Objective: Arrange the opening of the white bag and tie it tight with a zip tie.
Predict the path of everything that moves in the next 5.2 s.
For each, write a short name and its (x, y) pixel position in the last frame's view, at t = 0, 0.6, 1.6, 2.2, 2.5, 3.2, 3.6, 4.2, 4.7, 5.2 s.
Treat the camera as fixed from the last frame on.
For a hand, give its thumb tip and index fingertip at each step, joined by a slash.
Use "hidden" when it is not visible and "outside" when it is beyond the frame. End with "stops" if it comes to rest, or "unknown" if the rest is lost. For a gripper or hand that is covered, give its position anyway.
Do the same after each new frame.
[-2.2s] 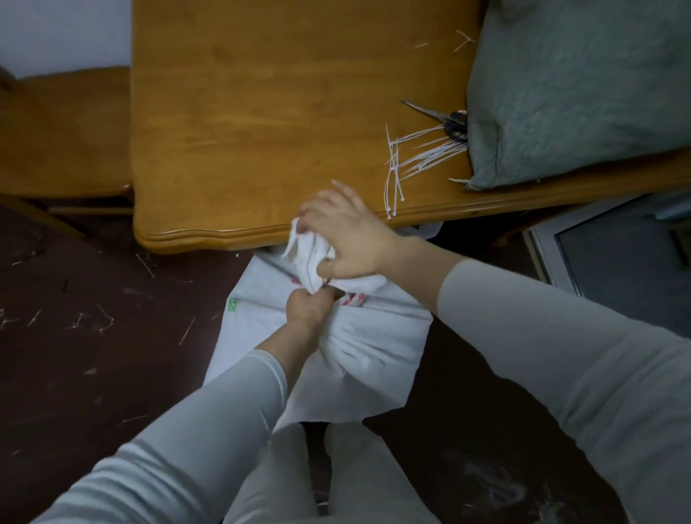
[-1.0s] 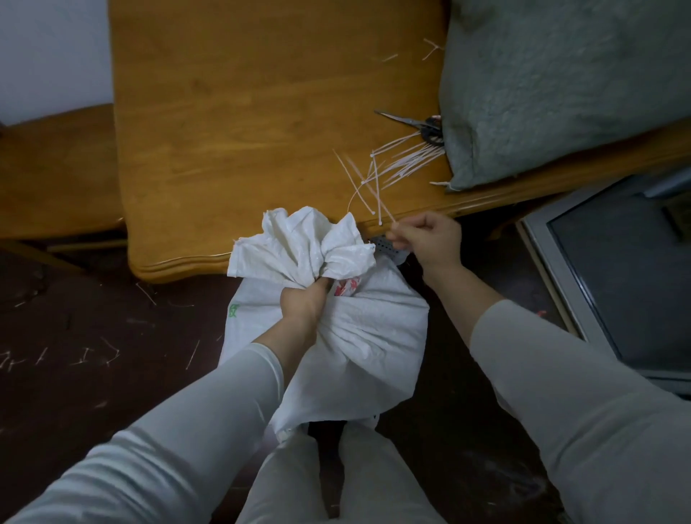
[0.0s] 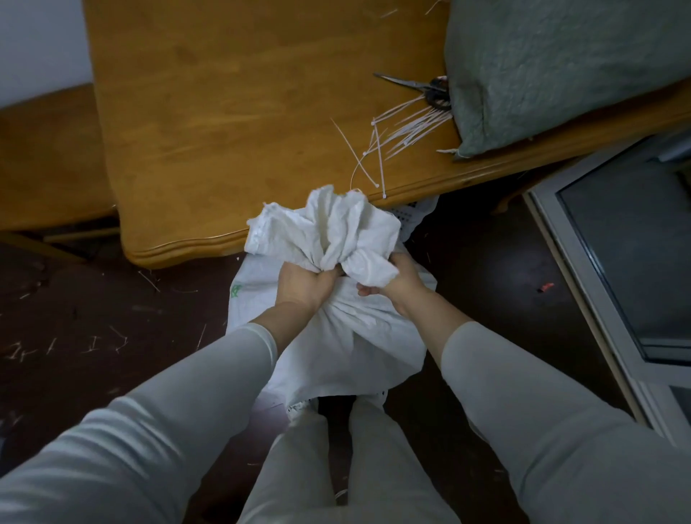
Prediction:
white woven bag: (335, 321) (334, 341) (327, 343) (325, 340) (326, 340) (326, 328) stops
white zip tie: hidden hidden hidden hidden hidden (313, 283) (320, 287) (319, 292) (318, 264) (319, 265)
left hand: (340, 256)/(325, 238) (332, 271)/(332, 283) (318, 281)/(322, 282) (320, 271)/(330, 292) (321, 262)/(320, 318) (316, 292)/(320, 284) (320, 287)/(319, 301) (314, 293)/(318, 301) (313, 266)/(310, 267) (320, 266)/(313, 269)
right hand: (375, 260)/(366, 263) (336, 294)/(334, 300) (321, 328)/(320, 309) (316, 303)/(318, 298) (324, 296)/(324, 290) (318, 287)/(315, 282) (324, 287)/(328, 282) (320, 303)/(322, 298) (328, 271)/(327, 268) (328, 269)/(329, 268)

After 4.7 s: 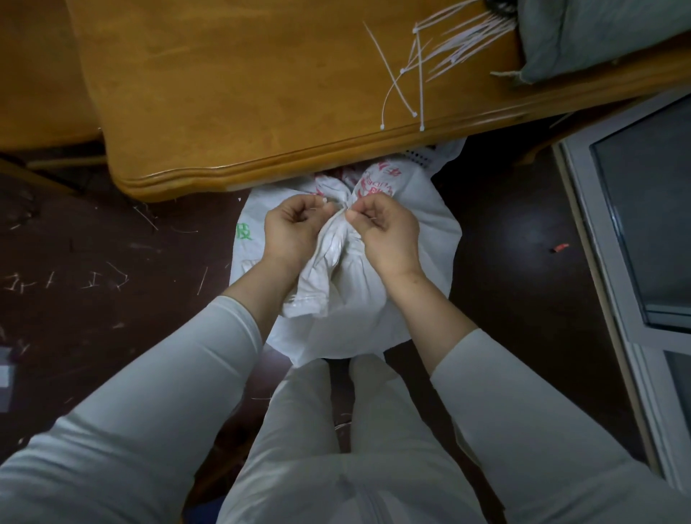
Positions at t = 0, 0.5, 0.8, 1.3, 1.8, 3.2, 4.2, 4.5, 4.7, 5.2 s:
white zip tie: (339, 206) (341, 208) (344, 205) (341, 209) (345, 212) (348, 216) (355, 235) (357, 230) (358, 227) (361, 219)
left hand: (333, 209)/(330, 210) (342, 209)/(333, 212) (341, 207)/(341, 215) (338, 213)/(343, 211) (341, 214)/(347, 221) (345, 218)/(347, 217) (353, 243)/(353, 242) (352, 245)/(345, 247) (352, 243)/(345, 245) (354, 243)/(360, 238)
right hand: (351, 215)/(350, 212) (351, 213)/(354, 212) (353, 211)/(353, 207) (349, 214)/(345, 214) (348, 215)/(349, 219) (347, 221)/(353, 228) (358, 240)/(354, 230) (330, 226)/(359, 240) (342, 225)/(355, 238) (367, 221)/(362, 233)

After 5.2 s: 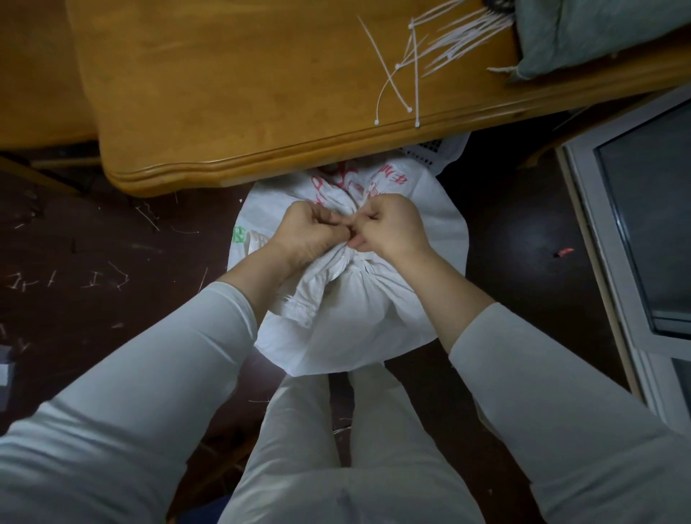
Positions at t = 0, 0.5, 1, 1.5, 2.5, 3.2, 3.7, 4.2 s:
white woven bag: (349, 281) (349, 270) (348, 272) (348, 274) (349, 276) (348, 282) (346, 268) (365, 261)
white zip tie: (355, 215) (358, 207) (357, 216) (356, 226) hidden (355, 233) hidden hidden
left hand: (348, 239)/(353, 234) (356, 229)/(346, 208) (358, 238)/(354, 216) (355, 246)/(349, 230) (334, 200)/(337, 215) (352, 223)/(337, 226) (366, 193)/(366, 180) (380, 170)/(380, 167)
right hand: (361, 217)/(356, 229) (367, 199)/(370, 217) (368, 204)/(358, 209) (378, 232)/(370, 246) (370, 243)/(360, 254) (380, 244)/(362, 241) (372, 196)/(375, 197) (464, 25)/(452, 20)

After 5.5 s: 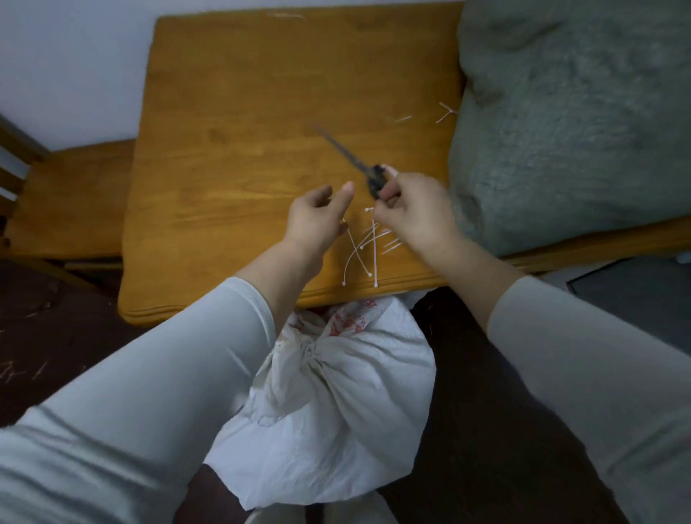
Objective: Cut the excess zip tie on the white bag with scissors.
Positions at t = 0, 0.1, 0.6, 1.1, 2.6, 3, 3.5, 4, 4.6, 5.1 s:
white woven bag: (329, 400) (329, 400) (329, 400) (318, 407) (313, 406) stops
white zip tie: (311, 352) (311, 352) (311, 352) hidden (298, 360) (302, 355) (306, 350) (308, 338) (302, 360) (302, 360)
black-handled scissors: (367, 172) (339, 204) (348, 285) (370, 345) (337, 384) (340, 382) (345, 380) (330, 362) (390, 311) (353, 238)
short white zip tie offcut: hidden hidden hidden hidden hidden hidden hidden hidden (311, 239) (307, 210)
left hand: (351, 186)/(335, 191) (349, 193)/(340, 201) (354, 273)/(351, 289) (308, 368)/(315, 349) (312, 337)/(303, 340) (309, 326)/(299, 337) (312, 323)/(305, 334) (318, 313)/(306, 321) (299, 251)/(300, 241) (308, 283)/(303, 289)
right hand: (377, 202)/(380, 196) (359, 242)/(361, 232) (355, 331)/(365, 285) (378, 377)/(379, 372) (328, 394)/(365, 396) (348, 385)/(371, 399) (353, 385)/(375, 398) (330, 368)/(355, 380) (367, 339)/(398, 350) (335, 274)/(366, 269)

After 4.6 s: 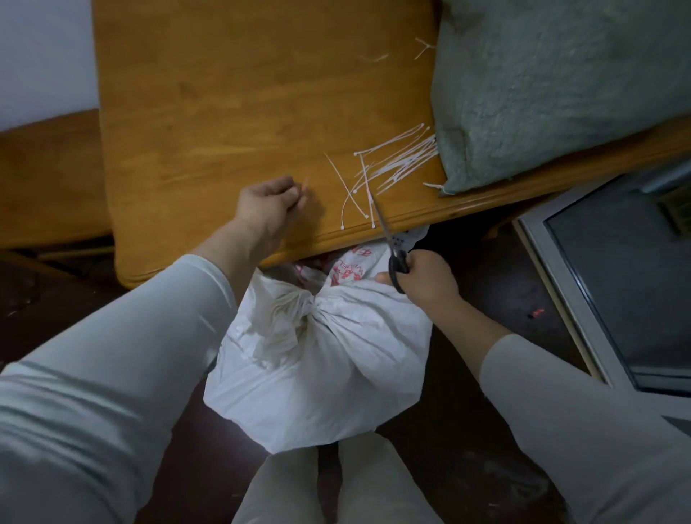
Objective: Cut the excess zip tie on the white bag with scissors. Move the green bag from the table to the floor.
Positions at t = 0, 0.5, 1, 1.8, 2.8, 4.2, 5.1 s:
white woven bag: (322, 346) (322, 346) (322, 346) (328, 352) (358, 346) hidden hidden
black-handled scissors: (392, 246) (349, 179) (293, 180) (289, 185) (289, 185) hidden hidden
green woven bag: (556, 83) (556, 83) (556, 83) (556, 83) (556, 83) outside outside
short white zip tie offcut: (303, 189) (296, 159) (296, 159) (296, 159) (296, 159) hidden hidden
left hand: (297, 195)/(296, 187) (310, 226)/(306, 232) (294, 228)/(289, 229) (312, 323)/(306, 291) (321, 267)/(312, 262) outside outside
right hand: (373, 275)/(404, 280) (335, 216)/(364, 208) (303, 193)/(311, 186) (327, 237)/(327, 239) (429, 201)/(424, 206) outside outside

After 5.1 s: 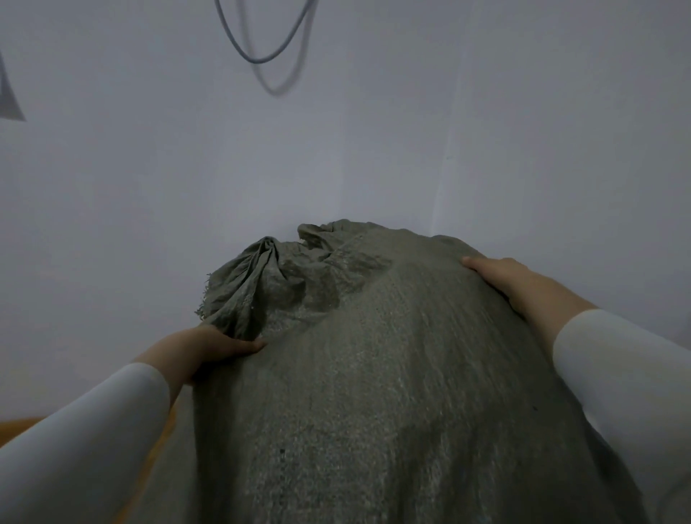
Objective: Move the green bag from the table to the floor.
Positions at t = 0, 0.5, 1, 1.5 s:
green woven bag: (378, 384) (360, 376) (368, 343) (395, 331)
left hand: (273, 346)/(230, 357) (210, 311)/(207, 312) (170, 270)/(173, 275) outside
right hand: (459, 259)/(483, 272) (485, 263)/(479, 261) (569, 219)/(553, 203) outside

